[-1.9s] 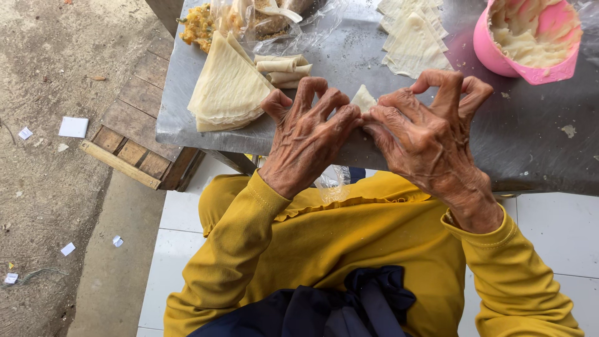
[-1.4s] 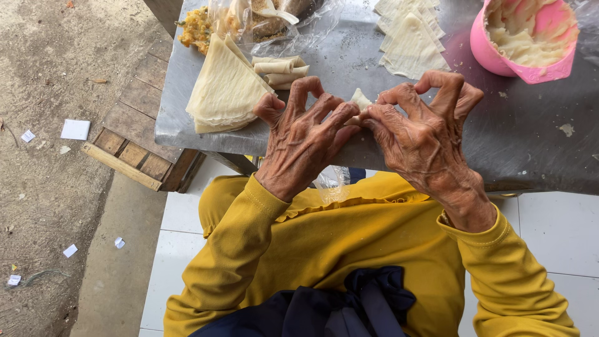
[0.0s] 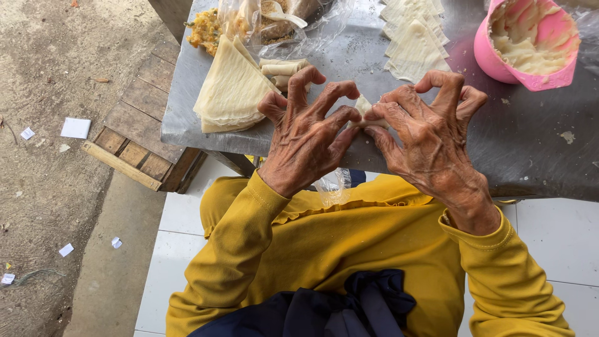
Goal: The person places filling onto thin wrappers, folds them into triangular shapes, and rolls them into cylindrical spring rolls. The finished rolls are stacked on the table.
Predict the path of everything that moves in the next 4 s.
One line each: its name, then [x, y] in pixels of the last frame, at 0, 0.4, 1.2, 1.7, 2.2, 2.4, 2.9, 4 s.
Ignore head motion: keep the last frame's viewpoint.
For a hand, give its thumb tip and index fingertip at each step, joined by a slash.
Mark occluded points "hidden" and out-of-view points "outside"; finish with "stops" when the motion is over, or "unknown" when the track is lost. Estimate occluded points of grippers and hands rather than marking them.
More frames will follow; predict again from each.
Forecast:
thin spring roll wrapper: [365, 112] [366, 110] [365, 101] [361, 77] [353, 68] [299, 46] [298, 56] [298, 56]
thin spring roll wrapper: [416, 54] [416, 54] [416, 54] [416, 54] [416, 54] [416, 54] [416, 54] [439, 11]
left hand: [356, 131]/[352, 121] [355, 128]/[355, 118] [348, 128]/[359, 108] [313, 121]/[319, 73] [282, 124]/[250, 80] [276, 123]/[239, 85] [311, 120]/[311, 67] [374, 67]/[409, 5]
right hand: [370, 134]/[377, 121] [365, 123]/[374, 116] [378, 123]/[373, 108] [352, 101]/[368, 60] [354, 72]/[358, 66] [298, 50]/[300, 47] [416, 80]/[427, 64] outside/[471, 2]

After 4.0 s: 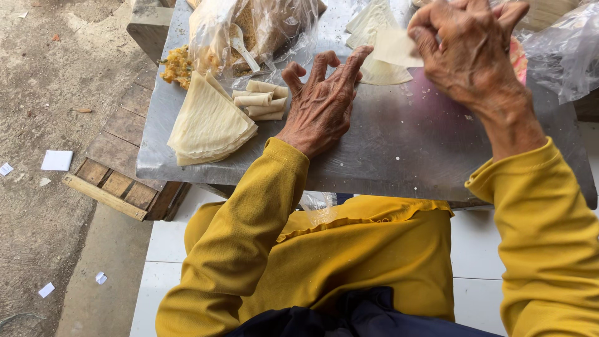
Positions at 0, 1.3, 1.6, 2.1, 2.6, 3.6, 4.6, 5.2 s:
thin spring roll wrapper: [398, 47] [350, 148] [348, 144] stops
white plastic spoon: [242, 47] [242, 47] [245, 54] [243, 30] [305, 64] [375, 137] [246, 59] [246, 59]
left hand: [341, 99]/[366, 46] [310, 183]/[307, 169] [308, 184]/[304, 167] [307, 182]/[302, 164] [315, 179]/[303, 147] [316, 162]/[312, 159] [333, 175]/[325, 151] [330, 172]/[331, 163]
right hand: [413, 34]/[422, 42] [271, 71]/[277, 71] [250, 55]/[256, 47] [253, 19]/[250, 22] [360, 64]/[352, 64] [418, 147]/[417, 143] [377, 172]/[384, 156] [362, 167]/[358, 154]

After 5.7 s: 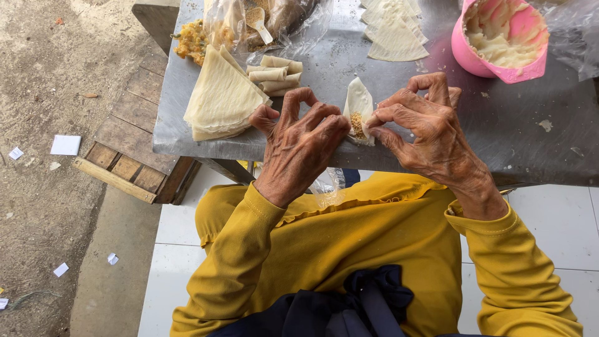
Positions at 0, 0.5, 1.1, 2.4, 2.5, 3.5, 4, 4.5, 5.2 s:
thin spring roll wrapper: [358, 113] [360, 108] [360, 107] [359, 103] [359, 103] [356, 105] [352, 101] stops
left hand: [342, 136]/[342, 128] [345, 124]/[345, 117] [351, 122]/[353, 111] [351, 126]/[353, 115] [351, 125]/[355, 115] [350, 125]/[349, 115] [350, 124]/[348, 105] [341, 116]/[343, 108] [336, 113]/[342, 102]
right hand: [370, 137]/[372, 125] [364, 136]/[372, 118] [373, 125]/[371, 112] [362, 129]/[368, 114] [364, 128]/[367, 114] [359, 120]/[366, 106] [361, 111]/[367, 105] [360, 109]/[364, 98] [357, 100]/[363, 98]

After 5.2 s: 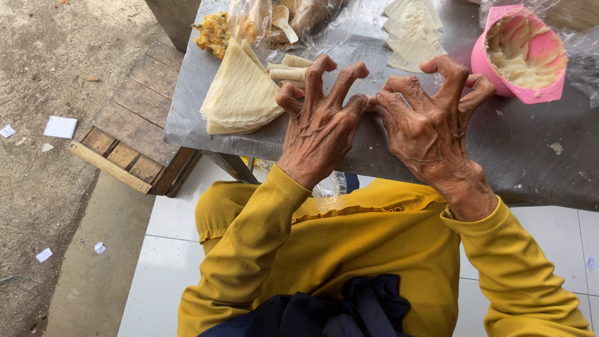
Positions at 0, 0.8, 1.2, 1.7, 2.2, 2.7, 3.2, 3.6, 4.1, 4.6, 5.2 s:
thin spring roll wrapper: [371, 101] [361, 73] [365, 74] [330, 44] [290, 54] stops
thin spring roll wrapper: [416, 49] [416, 49] [416, 49] [416, 49] [416, 49] [416, 49] [433, 13] [429, 17] outside outside [386, 115]
left hand: [356, 115]/[363, 104] [315, 108]/[335, 56] [302, 106]/[294, 66] [269, 103]/[244, 83] [273, 104]/[251, 79] [355, 102]/[369, 67] [380, 65]/[422, 3] [385, 65]/[415, 27] [383, 72]/[410, 39] [382, 70]/[407, 35] [362, 145]/[368, 131]
right hand: [380, 102]/[386, 101] [349, 96]/[367, 53] [366, 86]/[372, 68] [331, 49]/[328, 46] [317, 62]/[309, 45] [425, 60]/[433, 60] [439, 28]/[444, 30] [442, 28]/[446, 29] outside outside [387, 150]/[395, 132]

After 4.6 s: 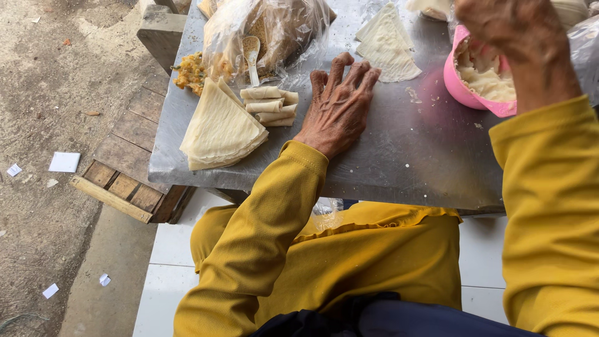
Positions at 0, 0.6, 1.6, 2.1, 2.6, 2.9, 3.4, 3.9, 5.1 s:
thin spring roll wrapper: [432, 7] [356, 148] [358, 161] stops
white plastic spoon: [252, 57] [252, 57] [263, 76] [272, 63] [282, 47] [353, 98] [387, 155] [384, 160] [266, 71]
left hand: [353, 101]/[373, 69] [333, 180]/[336, 167] [325, 190]/[321, 166] [325, 191]/[317, 162] [327, 192]/[319, 164] [331, 185]/[313, 152] [334, 182]/[324, 159] [334, 181]/[329, 164] [329, 184]/[322, 171]
right hand: [417, 25]/[424, 28] [358, 183]/[363, 166] [260, 78]/[278, 81] [263, 29]/[270, 40] [314, 46]/[311, 46] [404, 107]/[394, 106] [431, 166]/[426, 160] [425, 171]/[425, 165] [296, 88]/[291, 73]

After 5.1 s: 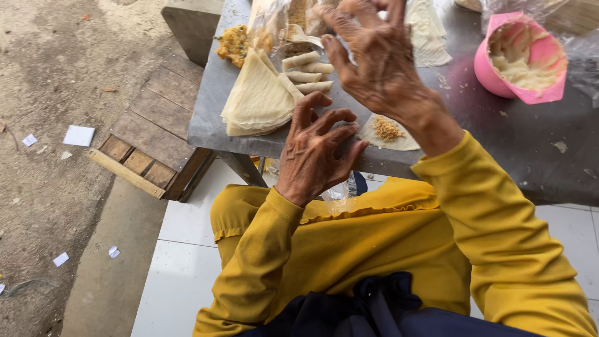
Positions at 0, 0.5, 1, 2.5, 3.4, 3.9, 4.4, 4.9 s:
thin spring roll wrapper: [387, 132] [393, 124] [396, 122] [393, 124] [390, 122] stops
left hand: [362, 144]/[356, 131] [370, 140]/[367, 135] [378, 136]/[380, 129] [382, 141]/[382, 125] [378, 142]/[376, 135] [380, 136]/[378, 129] [386, 123]/[386, 113] [379, 120]/[386, 108]
right hand: [339, 46]/[334, 31] [421, 154]/[427, 142] [411, 141]/[416, 132] [414, 138]/[421, 134] [398, 145]/[406, 128] [389, 152]/[399, 136] [401, 126]/[405, 118] [394, 124]/[395, 112]

